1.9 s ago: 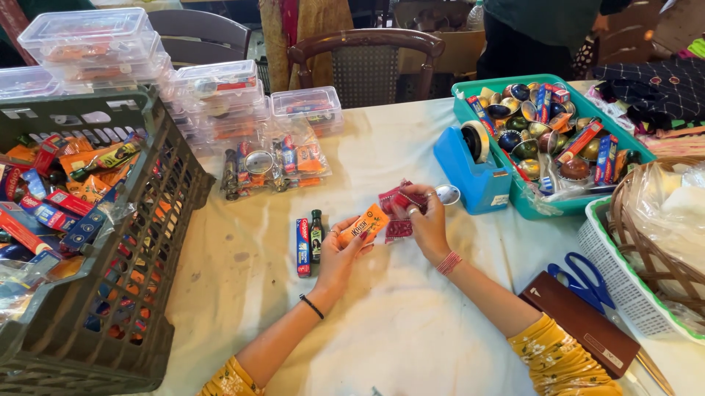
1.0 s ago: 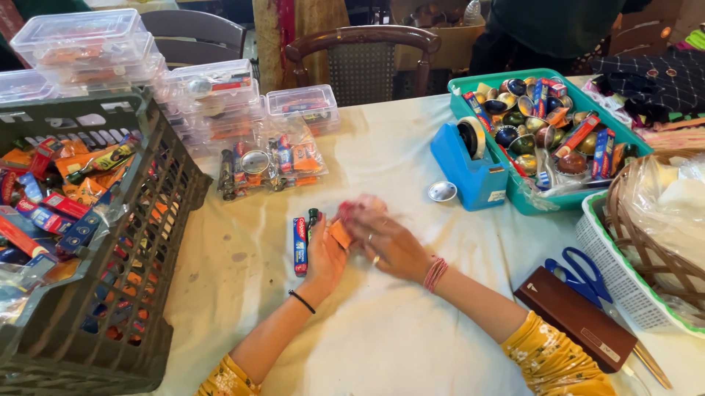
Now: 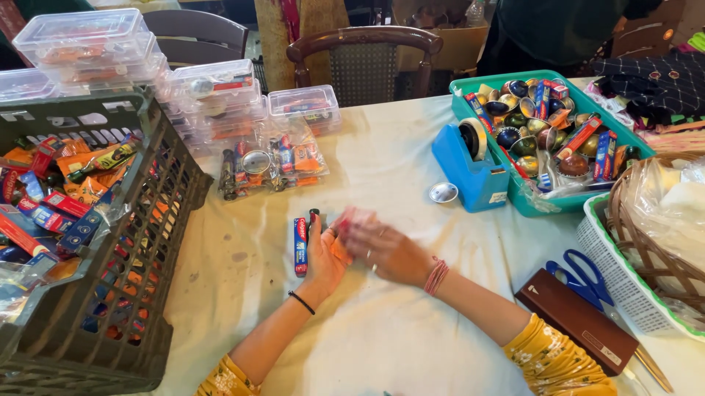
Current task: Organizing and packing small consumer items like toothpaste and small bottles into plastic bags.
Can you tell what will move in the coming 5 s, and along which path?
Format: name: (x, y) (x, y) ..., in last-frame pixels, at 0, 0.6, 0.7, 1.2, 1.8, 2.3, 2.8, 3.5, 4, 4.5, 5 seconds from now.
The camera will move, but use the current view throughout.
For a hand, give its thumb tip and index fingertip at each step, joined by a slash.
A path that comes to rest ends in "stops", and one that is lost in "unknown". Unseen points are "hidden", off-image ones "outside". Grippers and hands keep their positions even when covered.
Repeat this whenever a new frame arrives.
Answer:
orange sachet: (344, 239) (345, 240) (348, 238) (352, 240) (364, 234) (377, 245) (375, 243) (363, 233) (349, 229) (347, 232) (354, 228)
red patterned cloth: (352, 221) (349, 222) (363, 214) (367, 220) (378, 221) (390, 215) (385, 217) (394, 211) (371, 226) (376, 234) (387, 220)
left hand: (314, 216)/(351, 212) (315, 217)/(350, 211) (315, 216)/(351, 210) (326, 219)/(357, 213) (362, 239)/(362, 224) (378, 251)/(376, 241) (374, 244)/(374, 237) (364, 235)/(358, 228) (354, 233)/(344, 224) (349, 232)/(336, 223) (350, 232)/(337, 225)
right hand: (370, 248)/(351, 232) (359, 260)/(347, 254) (370, 237)/(359, 226) (375, 224)/(371, 202) (380, 217)/(375, 219) (389, 208)/(380, 216) (378, 213)/(376, 224) (397, 200)/(386, 199) (374, 226)/(363, 215) (377, 223)/(366, 216) (398, 202)/(386, 216)

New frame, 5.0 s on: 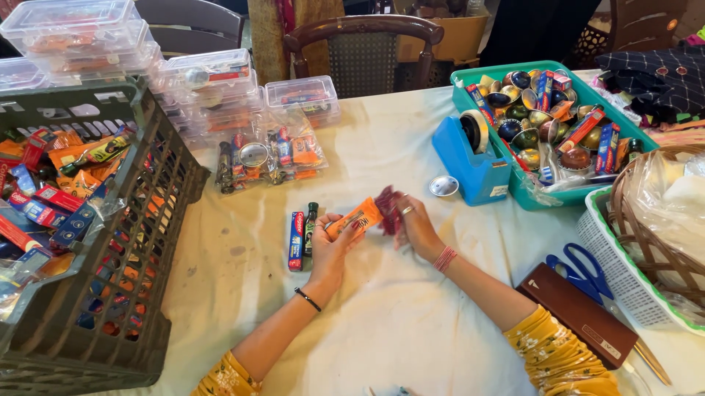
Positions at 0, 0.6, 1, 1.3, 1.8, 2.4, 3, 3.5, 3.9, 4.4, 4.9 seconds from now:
orange sachet: (355, 220) (359, 223) (353, 219) (352, 220) (349, 223) (355, 214) (345, 222) (351, 213) (353, 214) (345, 245) (362, 216)
red patterned cloth: (389, 212) (392, 211) (370, 217) (369, 210) (359, 206) (344, 226) (360, 210) (342, 224) (342, 224) (354, 216) (370, 214)
left hand: (351, 224)/(338, 218) (351, 223)/(353, 206) (360, 229)/(367, 216) (349, 230)/(357, 212) (343, 226)/(352, 206) (325, 214)/(350, 208) (317, 210)/(349, 205) (317, 210)/(349, 205) (323, 213)/(347, 206) (322, 213)/(351, 206) (354, 224)/(355, 215)
right hand: (400, 194)/(388, 208) (403, 196)/(390, 209) (382, 217)/(379, 205) (383, 219)/(374, 210) (387, 230)/(363, 203) (358, 258)/(344, 230) (368, 231)/(362, 203) (356, 255)/(346, 228) (356, 255)/(349, 225) (359, 244)/(354, 211) (384, 220)/(370, 206)

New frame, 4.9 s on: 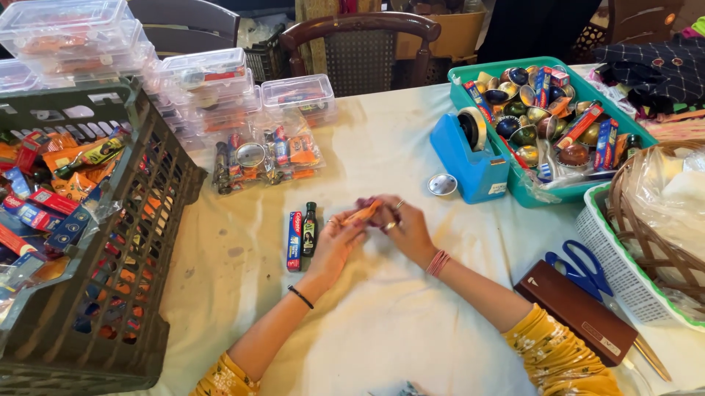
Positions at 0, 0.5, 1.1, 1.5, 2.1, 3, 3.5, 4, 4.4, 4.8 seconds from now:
orange sachet: (361, 215) (350, 226) (370, 224) (408, 199) stops
red patterned cloth: (369, 212) (366, 203) (368, 210) (363, 209) (355, 208) (359, 202) (356, 203) (349, 209) (348, 216) (354, 209)
small dark green bottle-shaped pack: (310, 230) (310, 230) (310, 230) (310, 216) (348, 222) (348, 217) (349, 227) (346, 220) (351, 217) (342, 225)
small Colgate toothpaste box: (294, 240) (294, 240) (294, 240) (281, 242) stops
left hand: (353, 223)/(355, 213) (356, 223)/(360, 219) (370, 235)/(368, 226) (319, 236)/(312, 208) (340, 226)/(350, 206) (327, 218)/(348, 206) (330, 220)/(346, 205) (352, 237)/(351, 208) (356, 237)/(352, 209) (351, 229)/(348, 207)
right hand: (383, 218)/(369, 204) (382, 227)/(368, 204) (384, 226)/(364, 209) (392, 209)/(413, 186) (356, 242)/(345, 214) (368, 227)/(352, 201) (358, 237)/(353, 204) (354, 264)/(345, 225) (354, 265)/(345, 230) (354, 251)/(345, 221)

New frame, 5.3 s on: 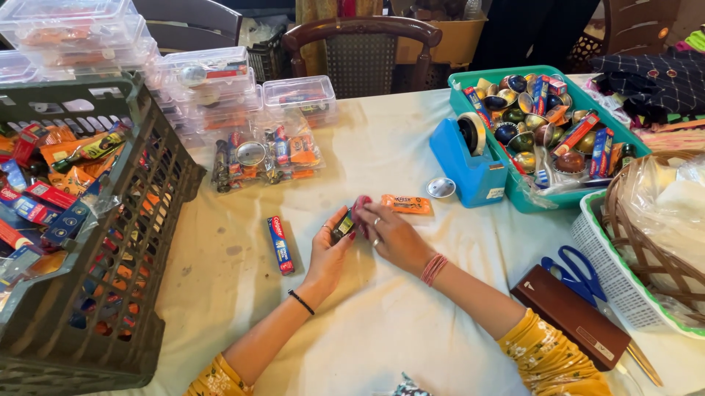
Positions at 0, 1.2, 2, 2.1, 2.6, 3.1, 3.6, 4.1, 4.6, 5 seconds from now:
red patterned cloth: (361, 213) (379, 213) (377, 209) (378, 208) (370, 206) (372, 199) (383, 209) (349, 214) (353, 215) (356, 208)
small dark green bottle-shaped pack: (346, 223) (358, 220) (354, 234) (354, 234) (356, 231) (355, 229) (360, 229) (347, 221) (350, 232) (352, 232)
left hand: (352, 235)/(346, 209) (342, 222)/(356, 231) (344, 220)/(352, 240) (346, 224)/(354, 244) (344, 224)/(352, 243) (343, 223)/(349, 241) (348, 224)/(351, 243) (332, 220)/(343, 229) (331, 217)/(353, 240) (343, 219)/(352, 230)
right hand: (371, 227)/(361, 208) (386, 206)/(383, 209) (383, 213)/(381, 210) (382, 215)/(379, 206) (380, 233)/(365, 200) (381, 231)/(368, 202) (387, 222)/(373, 205) (363, 244)/(348, 224) (362, 239)/(356, 210) (365, 236)/(354, 207)

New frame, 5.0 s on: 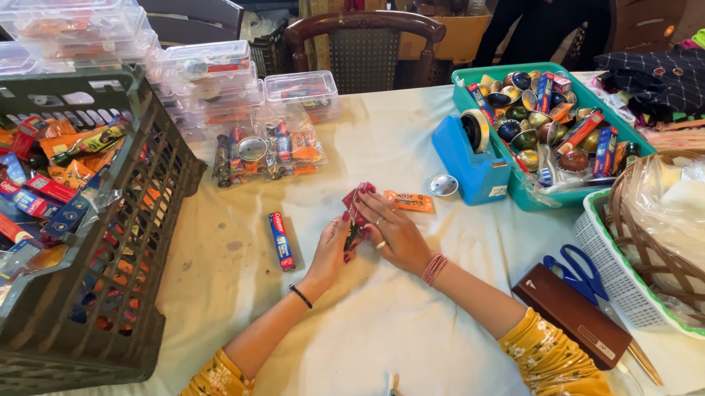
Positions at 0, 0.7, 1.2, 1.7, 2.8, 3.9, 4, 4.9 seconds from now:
red patterned cloth: (358, 204) (356, 219) (354, 218) (371, 210) (383, 215) (367, 233) (371, 230) (374, 227)
small dark green bottle-shaped pack: (354, 228) (350, 209) (355, 211) (356, 217) (376, 226) (365, 208) (367, 209) (359, 224)
left hand: (344, 214)/(354, 226) (334, 218)/(346, 226) (334, 218)/(346, 230) (339, 218)/(351, 235) (366, 234)/(362, 223) (354, 224)/(344, 230) (356, 223)/(350, 231) (358, 236)/(344, 207)
right hand: (367, 232)/(355, 202) (377, 252)/(352, 225) (367, 246)/(345, 235) (374, 235)/(364, 224) (392, 202)/(379, 198) (365, 227)/(355, 217) (368, 223)/(359, 217) (380, 211)/(368, 219)

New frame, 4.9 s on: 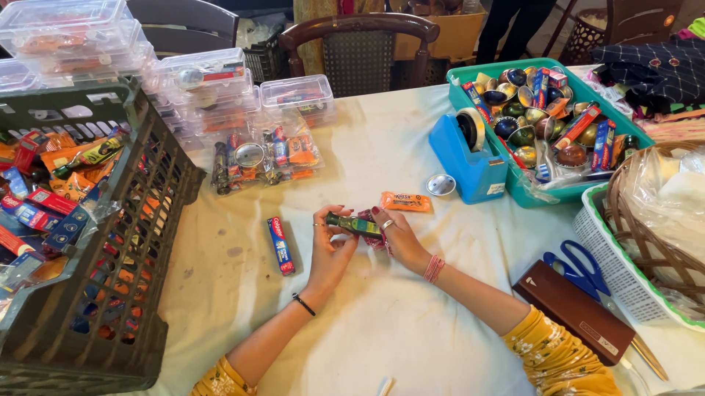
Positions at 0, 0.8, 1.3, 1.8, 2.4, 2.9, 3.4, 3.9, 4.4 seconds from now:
red patterned cloth: (371, 228) (396, 212) (392, 207) (384, 204) (381, 208) (385, 211) stops
small dark green bottle-shaped pack: (356, 225) (379, 228) (378, 226) (371, 221) (370, 217) (369, 215) (369, 215) (371, 216) (369, 235)
left hand: (356, 237)/(341, 209) (371, 246)/(378, 222) (365, 239)/(371, 229) (360, 234)/(366, 225) (363, 235)/(366, 228) (362, 235)/(364, 225) (362, 235)/(363, 226) (365, 238)/(367, 227) (371, 246)/(368, 235)
right hand: (377, 211)/(365, 220) (410, 194)/(395, 208) (407, 194)/(391, 195) (395, 204)/(386, 197) (394, 203)/(386, 209) (389, 206)/(380, 207) (387, 206)/(380, 211) (391, 202)/(378, 204) (396, 199)/(382, 206)

